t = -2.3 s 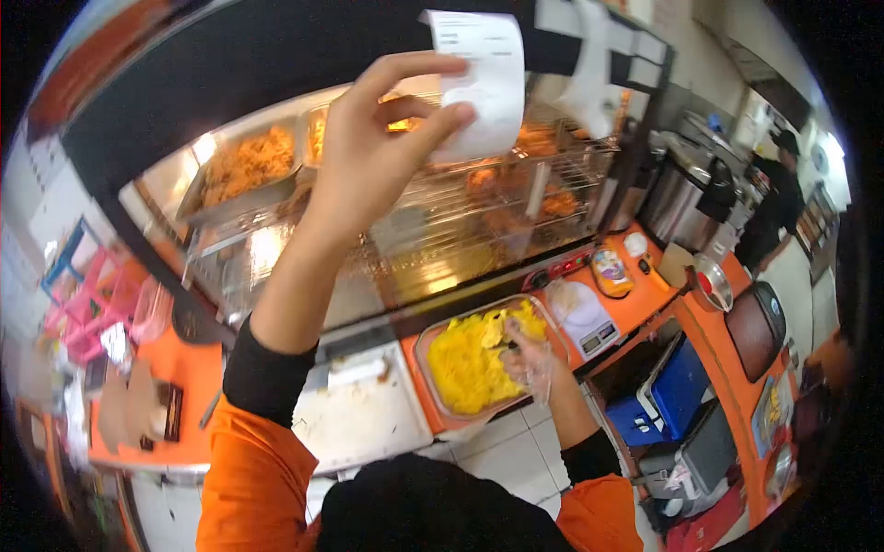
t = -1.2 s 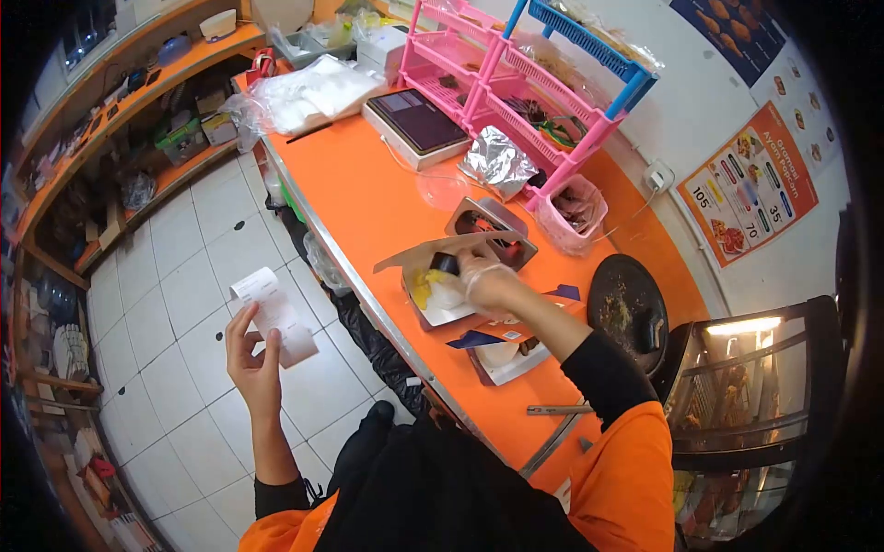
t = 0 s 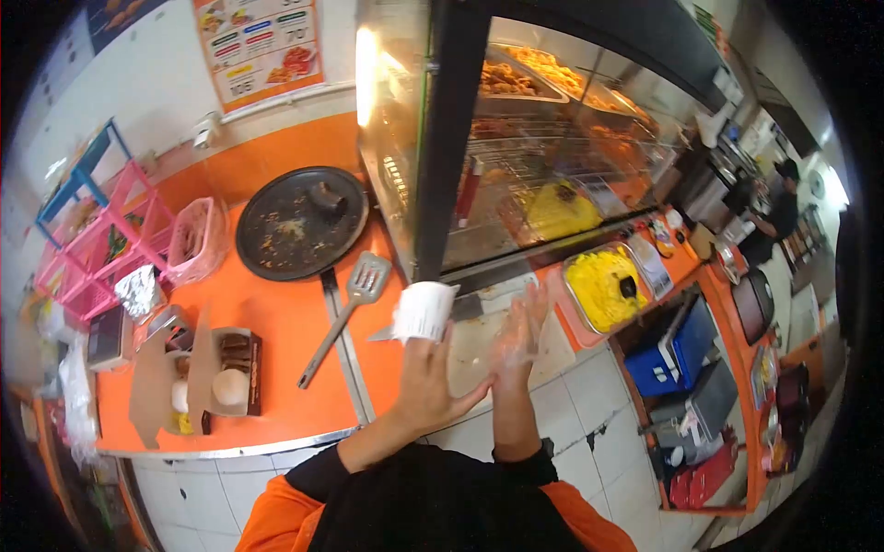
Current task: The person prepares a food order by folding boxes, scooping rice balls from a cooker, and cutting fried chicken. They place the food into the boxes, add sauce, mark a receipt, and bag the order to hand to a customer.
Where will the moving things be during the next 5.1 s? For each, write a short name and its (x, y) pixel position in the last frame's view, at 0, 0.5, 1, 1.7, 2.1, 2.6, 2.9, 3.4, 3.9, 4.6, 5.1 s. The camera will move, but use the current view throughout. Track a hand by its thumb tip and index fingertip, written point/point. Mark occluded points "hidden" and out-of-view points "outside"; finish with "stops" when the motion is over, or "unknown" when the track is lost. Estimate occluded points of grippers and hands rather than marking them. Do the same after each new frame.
white paper receipt: (424, 312) (316, 277) (97, 412) (77, 372) (48, 400) (42, 388) (37, 383) (35, 374) (37, 371) (44, 375) (54, 387)
orange takeaway box with rice and dark strips: (232, 371) (232, 371) (232, 371) (232, 371) (232, 371) (232, 371) (185, 419) (154, 421) stops
green sauce packet: hidden hidden hidden hidden hidden hidden hidden hidden hidden (96, 308) (106, 383)
green sauce packet: hidden hidden hidden hidden hidden hidden hidden hidden hidden (80, 315) (81, 382)
left hand: (483, 386)/(440, 325) (373, 343)/(326, 298) (131, 420)/(111, 419) (88, 391)/(81, 381) (51, 417)/(44, 394) (36, 403)/(44, 380) (34, 396)/(39, 376) (32, 385)/(38, 367) (33, 383)/(41, 368) (46, 381)/(41, 365) (56, 397)/(50, 374)
right hand: (523, 300)/(544, 279) (404, 351)/(416, 310) (247, 325)/(254, 320) (183, 379)/(192, 377) (184, 309)/(183, 290) (107, 372)/(103, 342) (102, 393)/(100, 386) (52, 363)/(54, 357) (98, 284)/(103, 272) (79, 318)/(83, 312) (80, 386)/(82, 376)

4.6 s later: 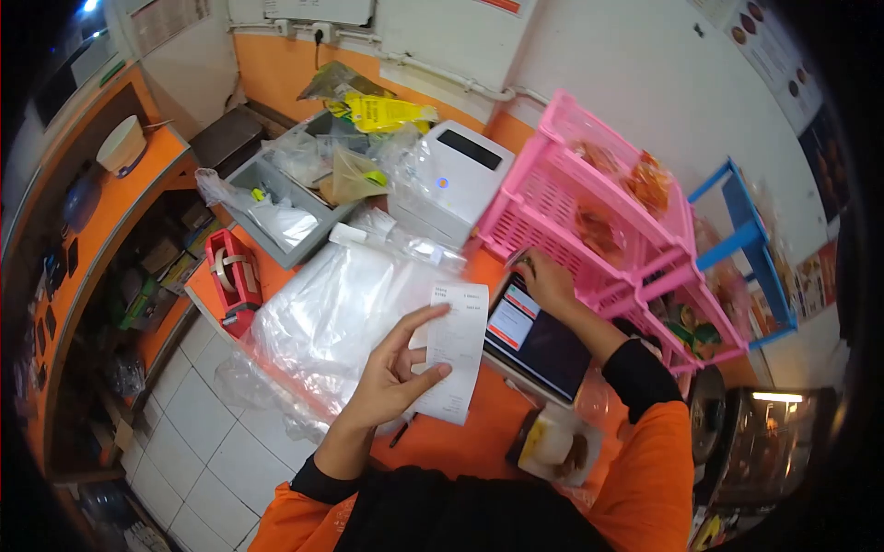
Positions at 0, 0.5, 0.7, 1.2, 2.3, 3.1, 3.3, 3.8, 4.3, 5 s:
white paper receipt: (452, 351) (502, 428) (523, 448) (559, 469) (593, 433) (636, 457) (645, 461) (667, 472) (545, 476) (383, 486)
green sauce packet: (522, 259) (564, 449) (566, 431) stops
green sauce packet: (522, 259) (579, 461) (588, 482) (567, 496) hidden hidden hidden hidden hidden hidden
brown sauce packet: hidden hidden hidden hidden (768, 254) (765, 264) (779, 267) (676, 448) (562, 461) (548, 456)
brown sauce packet: hidden hidden hidden hidden (782, 284) (777, 286) (786, 288) (691, 461) (624, 523) (554, 514)
left hand: (448, 371)/(444, 306) (492, 451)/(497, 384) (510, 469)/(527, 407) (535, 486)/(567, 430) (579, 449)/(586, 407) (756, 349)/(767, 325) (762, 345)/(769, 326) (695, 459)/(710, 432) (574, 463)/(575, 455) (358, 495)/(346, 490)
right hand: (521, 265)/(527, 260) (579, 468)/(587, 451) (584, 488)/(599, 468) (564, 513)/(566, 504) (782, 273)/(786, 263) (785, 265)/(781, 266) (801, 267)/(796, 265) (720, 445)/(714, 442) (653, 524)/(649, 522) (459, 472)/(465, 460)

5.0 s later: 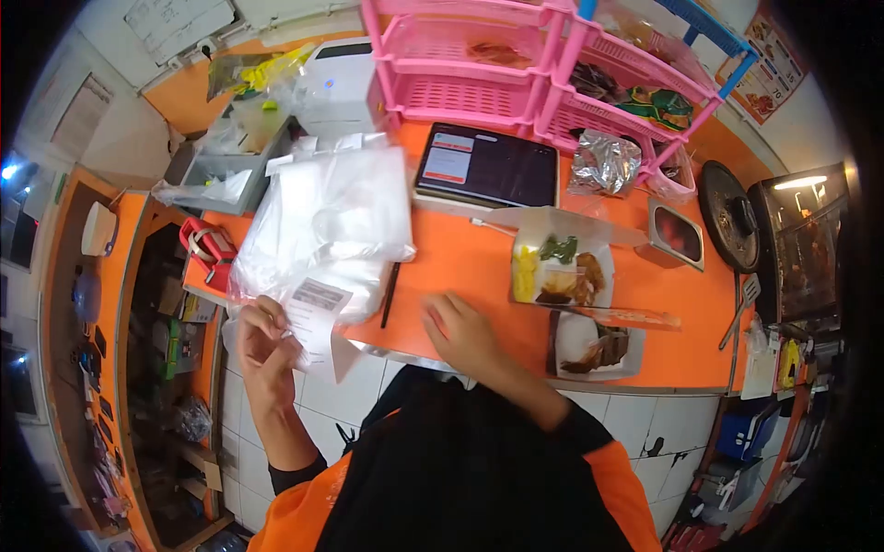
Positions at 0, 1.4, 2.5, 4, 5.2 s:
white paper receipt: (318, 328) (455, 302) (454, 302) (466, 289) (466, 289)
black pen: (389, 294) (485, 296) (493, 329) (469, 297) (469, 297)
left hand: (299, 346)/(277, 337) (445, 323)/(448, 259) (442, 337)/(447, 257) (609, 306)/(595, 312) (586, 379)/(585, 343)
right hand: (435, 317)/(436, 301) (453, 280)/(464, 293) (460, 308)/(473, 324) (667, 309)/(654, 311) (647, 368)/(639, 351)

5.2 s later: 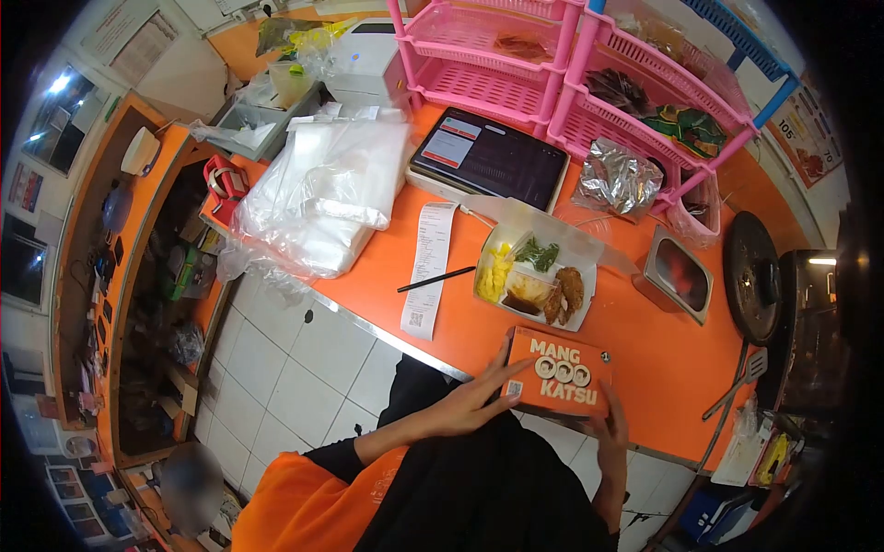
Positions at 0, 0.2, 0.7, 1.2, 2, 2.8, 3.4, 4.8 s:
orange takeaway box with chicken, rice and egg: (536, 280) (536, 280) (542, 278) (561, 390) (566, 388) (572, 390) stops
left hand: (517, 396)/(531, 358) (500, 400)/(516, 365) (486, 280)/(475, 292) (503, 378)/(472, 359) (597, 294)/(582, 308) (589, 298)/(590, 291) (523, 421)/(545, 378) (261, 198)/(257, 186)
right hand: (598, 411)/(598, 389) (593, 409)/(593, 393) (590, 309)/(593, 313) (633, 398)/(645, 399) (681, 329)/(660, 332) (654, 345)/(666, 326) (597, 424)/(610, 388) (338, 192)/(337, 186)

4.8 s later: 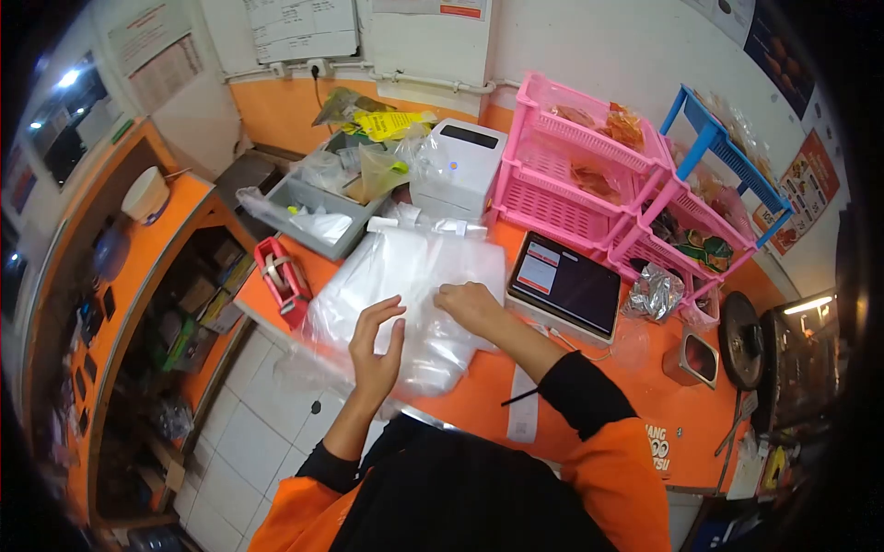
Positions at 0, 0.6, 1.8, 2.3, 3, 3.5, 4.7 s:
clear plastic bag: (431, 297) (439, 255) (409, 167) (360, 278) (355, 278) (366, 245) (359, 282)
left hand: (406, 324)/(405, 310) (430, 299)/(435, 247) (313, 163)/(345, 159) (347, 300)/(344, 276) (263, 276)/(244, 275) (350, 240)/(342, 198) (385, 286)/(392, 263)
right hand: (453, 314)/(448, 307) (473, 218)/(470, 219) (477, 287)/(441, 219) (369, 301)/(375, 292) (521, 264)/(528, 260) (416, 153)/(422, 136) (316, 239)/(325, 237)

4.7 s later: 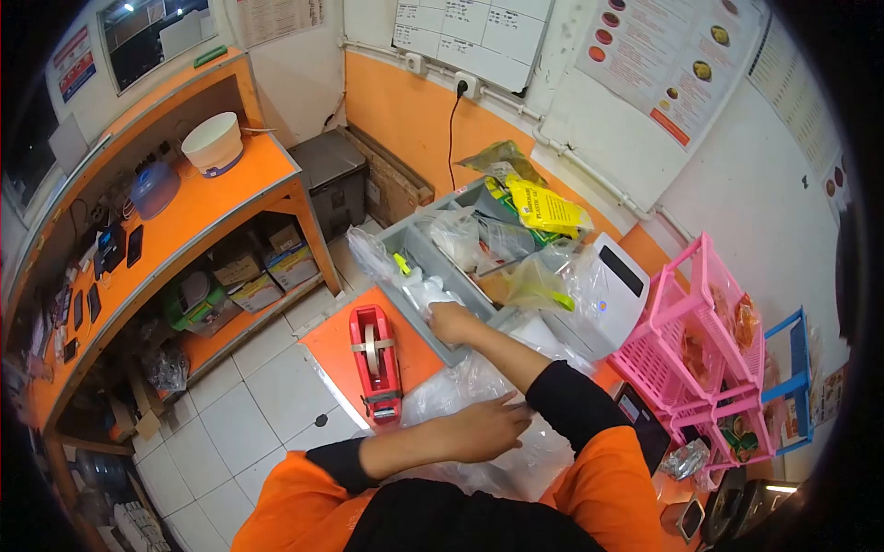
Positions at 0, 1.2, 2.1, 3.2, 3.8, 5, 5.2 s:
orange takeaway box with chicken, rice and egg: outside outside outside (625, 505) (666, 536) outside hidden
orange takeaway box with rice and dark strips: outside outside outside outside outside outside (651, 541)
clear plastic bag: (483, 421) (543, 416) (540, 439) (637, 497) outside outside outside
left hand: (514, 441)/(526, 416) (535, 415)/(543, 406) (514, 384)/(492, 367) (627, 457)/(628, 456) (710, 543)/(713, 532) (678, 545)/(686, 526) outside/(695, 542)
right hand: (426, 320)/(436, 319) (586, 481)/(588, 462) outside/(673, 539) (592, 520)/(627, 468) (642, 533)/(660, 512) outside outside/(681, 537)

